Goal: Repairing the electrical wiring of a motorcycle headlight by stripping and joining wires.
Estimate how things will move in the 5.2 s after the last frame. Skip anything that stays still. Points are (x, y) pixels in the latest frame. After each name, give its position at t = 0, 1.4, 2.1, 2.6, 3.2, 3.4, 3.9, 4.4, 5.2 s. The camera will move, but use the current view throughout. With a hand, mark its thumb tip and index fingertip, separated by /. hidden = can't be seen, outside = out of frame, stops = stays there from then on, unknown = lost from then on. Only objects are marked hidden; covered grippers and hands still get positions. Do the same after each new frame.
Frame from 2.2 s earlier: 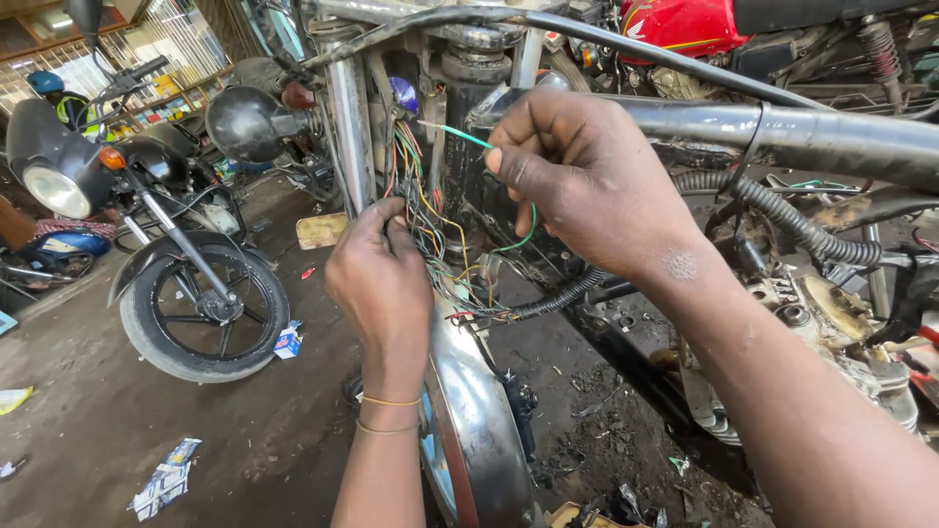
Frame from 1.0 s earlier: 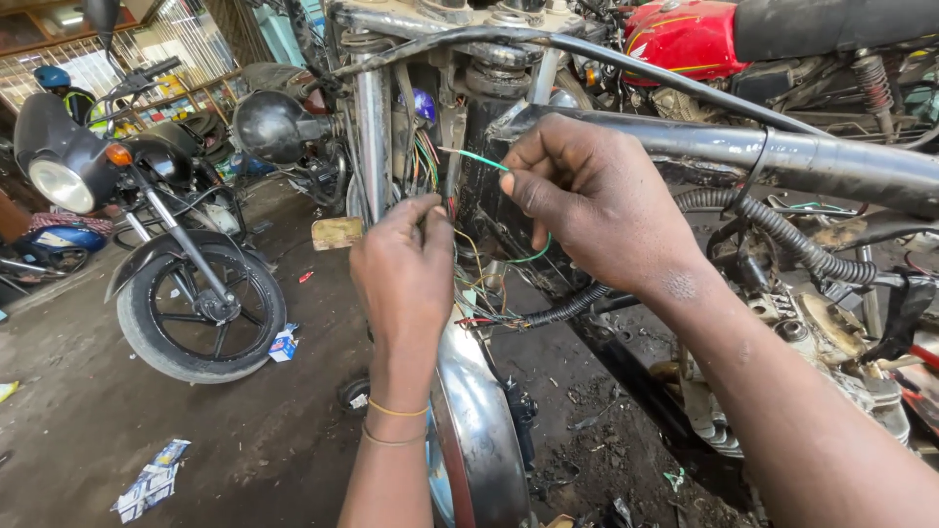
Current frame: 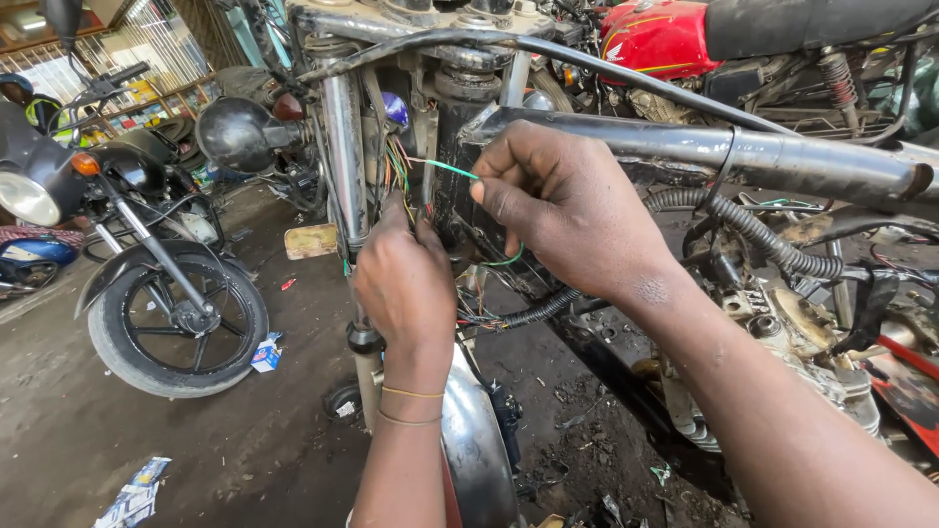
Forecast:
green wire with stripped end: (467, 173) (408, 193) (405, 213) (395, 223) (436, 217) (417, 208) (408, 220) (464, 239) hidden
multicolored wiring harness: (411, 198) (405, 259) (403, 262) (404, 269) (387, 269) (387, 269) (401, 281) (398, 265) (403, 277)
left hand: (418, 229)/(394, 194) (379, 229)/(383, 214) (377, 231)/(385, 215) (376, 239)/(380, 229) (451, 314)/(460, 304) (437, 305)/(443, 303) (423, 312)/(441, 310) (419, 310)/(438, 321) (428, 326)/(442, 337)
right hand: (470, 193)/(484, 198) (429, 205)/(429, 214) (427, 215)/(437, 237) (420, 225)/(430, 243) (446, 241)/(456, 247) (451, 248)/(435, 198) (452, 287)/(427, 284) (453, 307)/(456, 309) (460, 327)/(468, 326)

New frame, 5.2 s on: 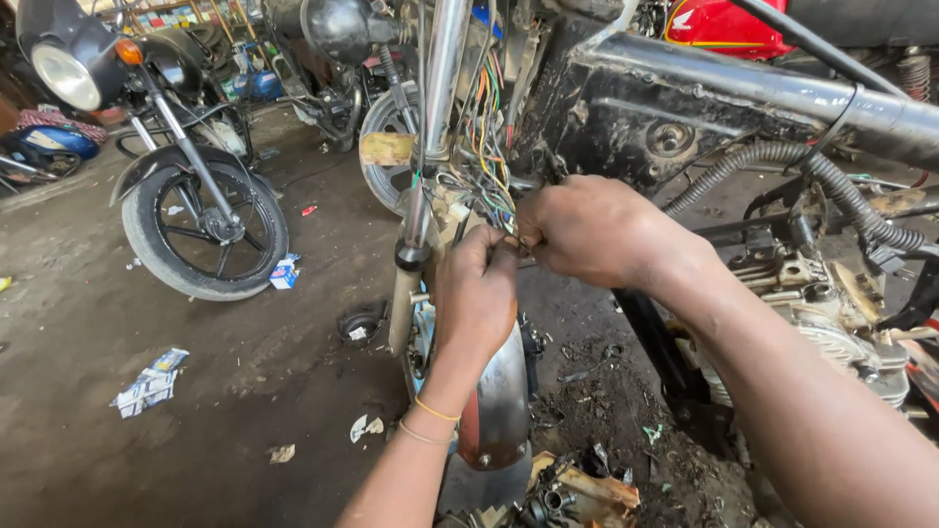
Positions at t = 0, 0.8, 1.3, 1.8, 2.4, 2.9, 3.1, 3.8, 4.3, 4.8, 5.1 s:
green wire with stripped end: hidden (601, 226) (606, 213) (604, 212) (545, 243) (497, 269) (500, 262) (503, 262) (517, 282) (530, 302) (537, 326)
multicolored wiring harness: (489, 191) (489, 199) (493, 198) (495, 196) (496, 200) (488, 204) (491, 202) (489, 202) (493, 208) (505, 213) (507, 216)
left hand: (507, 240)/(516, 254) (521, 247)/(503, 255) (522, 255)/(519, 237) (512, 263)/(511, 268) (510, 285)/(502, 291) (497, 280)/(499, 282) (498, 278)/(502, 280) (496, 276)/(492, 273) (518, 298)/(510, 298) (526, 318)/(531, 326) (525, 355)/(533, 360)
right hand: (539, 245)/(544, 247) (532, 271)/(516, 263) (522, 263)/(517, 258) (532, 251)/(527, 254) (515, 261)/(518, 261) (501, 265)/(505, 263) (505, 258)/(514, 260) (518, 275)/(518, 287) (520, 273)/(525, 288) (529, 282)/(542, 285) (532, 282)/(540, 284)

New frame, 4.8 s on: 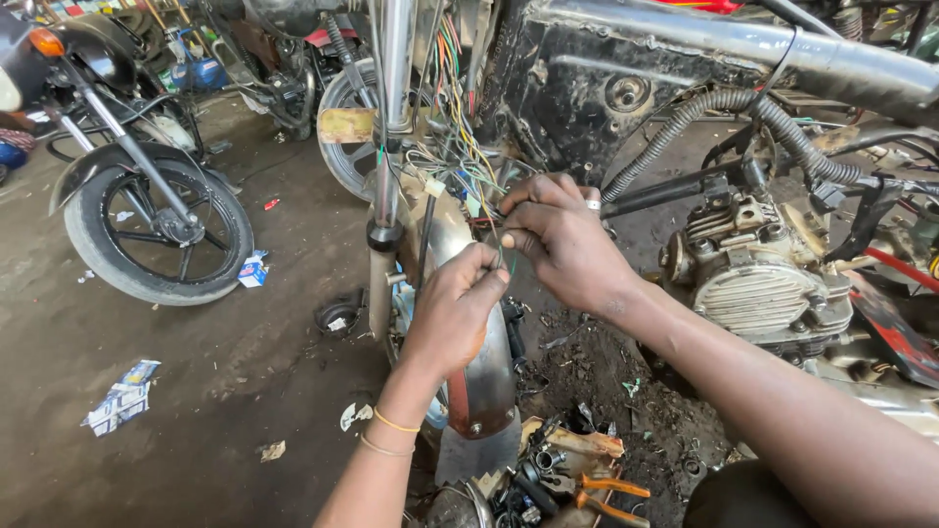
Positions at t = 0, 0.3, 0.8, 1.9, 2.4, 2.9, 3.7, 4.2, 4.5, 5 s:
green wire with stripped end: (502, 258) (510, 279) (503, 283) (501, 246) (500, 291) (499, 337) (515, 335) (530, 296) (539, 328) (535, 333)
left hand: (499, 274)/(504, 282) (501, 308)/(509, 312) (472, 337)/(468, 345) (475, 240)/(485, 231) (476, 255)/(475, 248) (471, 252)/(482, 246) (486, 249)/(495, 240) (485, 256)/(487, 258) (476, 250)/(488, 262) (494, 259)/(499, 257)
right hand: (499, 239)/(512, 241) (501, 238)/(509, 241) (556, 178)/(543, 177) (509, 247)/(502, 238) (501, 245)/(497, 241) (504, 268)/(503, 270) (501, 272)/(500, 270) (504, 250)/(501, 259) (511, 269)/(505, 271) (510, 274)/(507, 280)

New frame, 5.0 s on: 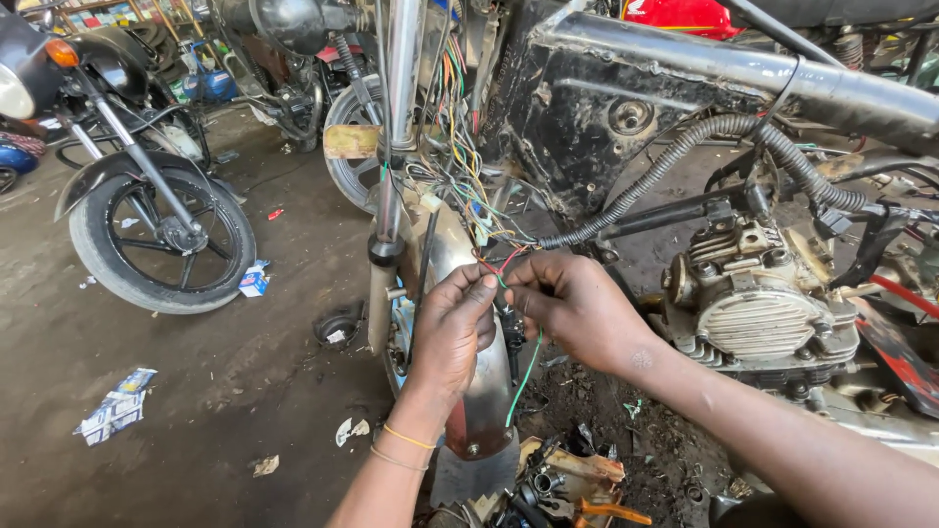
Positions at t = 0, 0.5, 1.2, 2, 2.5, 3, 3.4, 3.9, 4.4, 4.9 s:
green wire with stripped end: (534, 355) (541, 350) (558, 359) (566, 363) (552, 374) (465, 365) (467, 326) (472, 333) (511, 314) (485, 321)
multicolored wiring harness: (472, 197) (474, 191) (471, 194) (472, 195) (471, 199) (472, 207) (482, 223) (499, 215) (515, 205) (525, 231)
left hand: (494, 278)/(499, 276) (482, 277)/(486, 274) (497, 284)/(507, 278) (492, 280)/(505, 274) (496, 272)/(510, 277) (490, 284)/(484, 286) (504, 395)/(501, 392) (558, 518)/outside (592, 468)/(596, 475) (530, 499)/(532, 509)
right hand: (509, 295)/(506, 300) (505, 289)/(509, 303) (512, 294)/(517, 309) (511, 299)/(515, 317) (504, 306)/(509, 326) (511, 338)/(488, 342) (497, 324)/(500, 318) (504, 326)/(508, 326) (548, 299)/(543, 309) (524, 309)/(531, 314)

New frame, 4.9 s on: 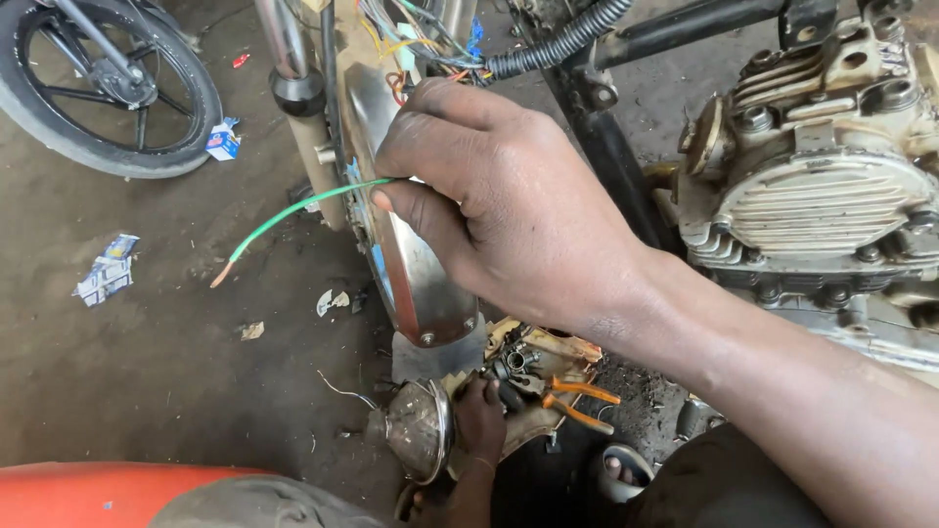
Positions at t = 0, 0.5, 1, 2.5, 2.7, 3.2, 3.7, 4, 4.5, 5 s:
green wire with stripped end: (305, 202) (309, 216) (282, 218) (261, 286) (264, 307) (259, 227) outside outside outside outside
round chrome headlight with leads: (414, 430) (414, 430) (414, 430) (372, 426) (303, 412) (278, 468) (292, 355) (270, 356) (243, 365) (248, 365)
multicolored wiring harness: (425, 37) (399, 18) (402, 33) outside stops
left hand: (493, 380)/(495, 388) (476, 360)/(480, 358) (468, 384)/(466, 372) (331, 428)/(324, 431) (276, 377)/(277, 384) (185, 261)/(205, 258) (242, 180)/(263, 200) (260, 175)/(270, 197) (256, 191)/(254, 208) (257, 195)/(255, 215)
right hand: (383, 181)/(403, 191) (383, 197)/(399, 209) (356, 196)/(377, 209) (284, 271)/(300, 267) (294, 303)/(320, 287) (279, 252)/(287, 227) outside outside outside outside

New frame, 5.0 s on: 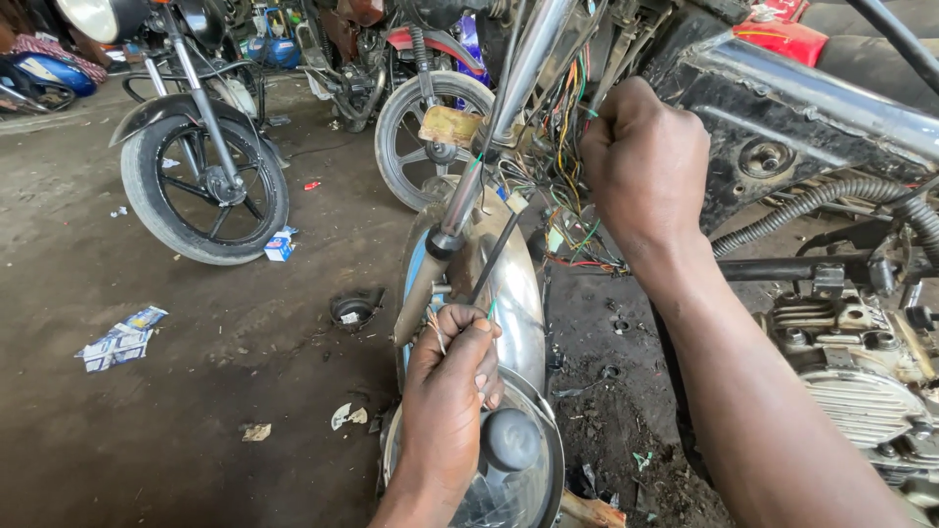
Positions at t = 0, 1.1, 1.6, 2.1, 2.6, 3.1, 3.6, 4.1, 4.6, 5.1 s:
green wire with stripped end: (591, 113) (603, 334) (592, 356) (585, 353) (597, 309) (603, 306) (526, 318) (485, 282) (463, 233) (473, 195)
round chrome headlight with leads: (491, 459) (593, 524) (580, 496) (587, 515) (580, 507) (594, 508) (568, 520) (506, 476) (505, 380) (513, 363)
left hand: (485, 328)/(483, 342) (573, 338)/(575, 344) (538, 322)/(555, 323) (526, 318)/(543, 313) (526, 324)/(552, 331) (534, 317)/(554, 334) (475, 320)/(490, 331) (458, 328)/(449, 340) (450, 232)/(462, 228) (469, 217)/(464, 212)
right hand: (617, 135)/(613, 140) (607, 342)/(619, 343) (598, 363)/(608, 360) (586, 366)/(574, 353) (565, 383)/(556, 376) (575, 381)/(572, 385) (550, 331)/(554, 344) (543, 269)/(536, 277) (506, 184)/(503, 191) (512, 165)/(509, 175)

